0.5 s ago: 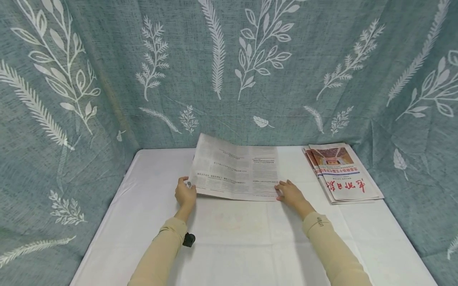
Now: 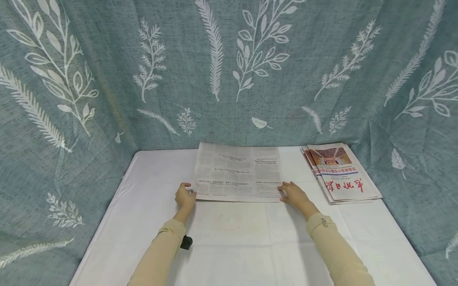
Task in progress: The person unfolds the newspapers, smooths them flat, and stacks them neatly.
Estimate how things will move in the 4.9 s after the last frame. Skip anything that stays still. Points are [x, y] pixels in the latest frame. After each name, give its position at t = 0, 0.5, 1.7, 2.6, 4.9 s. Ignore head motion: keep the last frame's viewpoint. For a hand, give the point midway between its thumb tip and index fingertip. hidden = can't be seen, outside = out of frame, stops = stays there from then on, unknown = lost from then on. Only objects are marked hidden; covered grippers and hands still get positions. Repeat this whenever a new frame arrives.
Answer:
left hand: [185, 187] [185, 189] [186, 196] [185, 196] [189, 185]
right hand: [270, 192] [270, 192] [270, 192] [270, 195] [218, 200]

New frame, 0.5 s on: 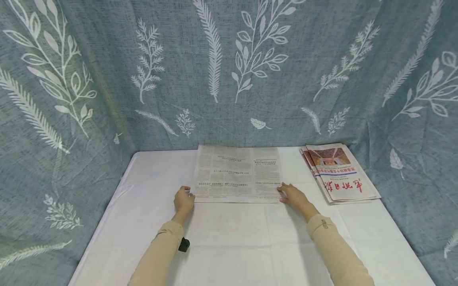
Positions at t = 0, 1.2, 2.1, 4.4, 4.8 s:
right hand: [269, 193] [270, 193] [269, 195] [218, 201] [227, 193]

